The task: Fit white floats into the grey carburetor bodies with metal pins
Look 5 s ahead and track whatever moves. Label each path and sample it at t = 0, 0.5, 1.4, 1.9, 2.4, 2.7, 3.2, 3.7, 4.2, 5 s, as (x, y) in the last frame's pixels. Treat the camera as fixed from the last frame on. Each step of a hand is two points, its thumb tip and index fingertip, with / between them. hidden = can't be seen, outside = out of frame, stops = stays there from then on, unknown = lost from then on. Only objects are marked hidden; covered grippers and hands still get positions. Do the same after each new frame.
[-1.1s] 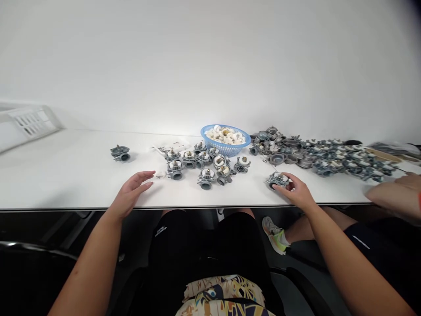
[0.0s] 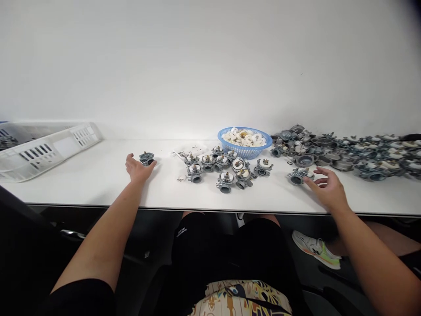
empty grey carburetor body: (147, 159) (147, 161) (163, 172) stops
left hand: (156, 162)/(137, 154) (159, 165)/(145, 157) (172, 178)/(163, 166) (178, 185)/(183, 178) (177, 183)/(179, 183) (176, 181)/(177, 182) (175, 180)/(177, 180) (177, 181)/(177, 174) (170, 175)/(164, 164) (171, 176)/(164, 165)
right hand: (302, 177)/(315, 169) (316, 174)/(312, 171) (331, 172)/(316, 173) stops

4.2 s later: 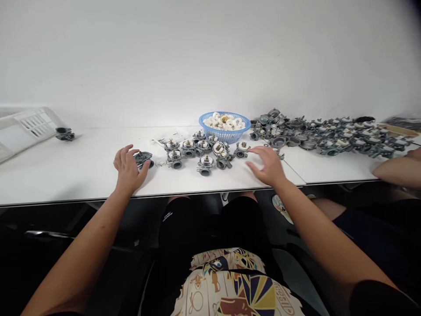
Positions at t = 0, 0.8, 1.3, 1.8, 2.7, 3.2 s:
grey carburetor body with yellowed float: (224, 161) (230, 164) (234, 164) stops
left hand: (149, 163)/(141, 151) (149, 163)/(140, 152) (149, 163)/(141, 153) (148, 162)/(140, 153) (148, 162)/(140, 152) (143, 164)/(131, 149)
right hand: (248, 162)/(249, 150) (225, 173)/(229, 158) (229, 173)/(238, 161) (237, 163)/(230, 158) (237, 162)/(230, 159) (234, 165)/(231, 155)

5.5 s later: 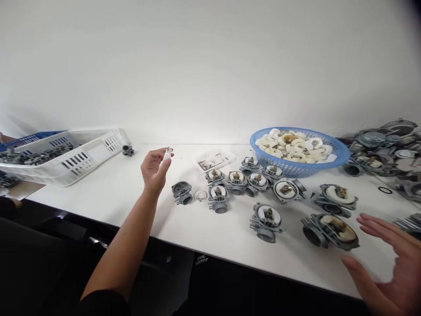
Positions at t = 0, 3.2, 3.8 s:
grey carburetor body: (128, 151) (138, 178) outside
small whitish plastic piece: (168, 154) (159, 170) (159, 170)
left hand: (168, 158)/(167, 152) (133, 174)/(138, 170) (234, 238)/(246, 245)
right hand: (337, 248)/(355, 216) (394, 286)/outside outside

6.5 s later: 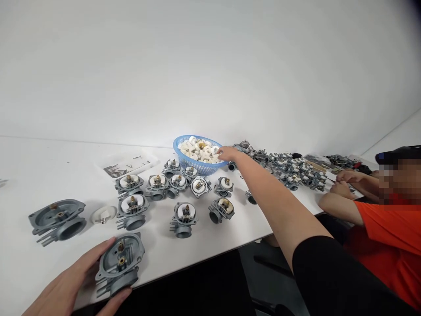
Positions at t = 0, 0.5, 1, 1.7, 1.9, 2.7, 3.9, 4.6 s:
white plastic float: hidden (217, 150) (203, 169) (149, 236) (130, 224) (130, 228) (125, 224) (121, 234)
right hand: (219, 158)/(218, 154) (219, 153)/(220, 150) (201, 182)/(206, 177) (162, 239)/(156, 238) (143, 240)/(138, 230) (146, 222)/(134, 231) (148, 212)/(132, 223) (132, 242)/(127, 230)

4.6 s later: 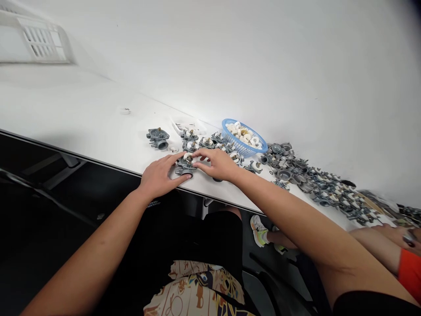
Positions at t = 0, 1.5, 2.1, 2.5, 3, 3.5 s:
left hand: (190, 174)/(185, 153) (190, 172)/(186, 152) (187, 172)/(184, 155) (187, 172)/(184, 153) (187, 172)/(178, 151) (186, 173)/(173, 152)
right hand: (194, 164)/(191, 158) (193, 167)/(192, 162) (192, 167)/(192, 163) (194, 168)/(195, 164) (194, 212)/(193, 210) (195, 225)/(192, 224)

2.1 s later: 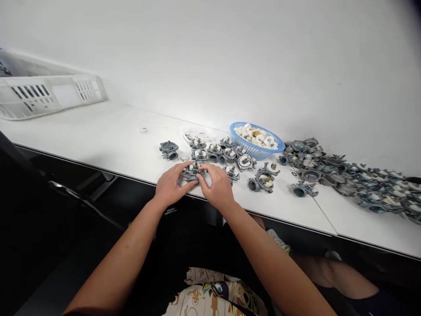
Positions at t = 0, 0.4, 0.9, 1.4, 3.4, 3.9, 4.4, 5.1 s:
small metal pin: hidden hidden hidden hidden hidden hidden (216, 128) (212, 227)
left hand: (196, 179)/(192, 163) (196, 179)/(191, 161) (196, 179)/(187, 160) (195, 180)/(182, 161) (186, 134)/(184, 133) (190, 122)/(186, 123) (212, 132)/(217, 129) (210, 234)/(225, 226)
right hand: (199, 174)/(198, 170) (201, 175)/(201, 171) (203, 218)/(201, 216) (212, 233)/(209, 232) (207, 227)/(208, 222) (206, 231)/(204, 224) (212, 222)/(205, 226) (214, 229)/(209, 235)

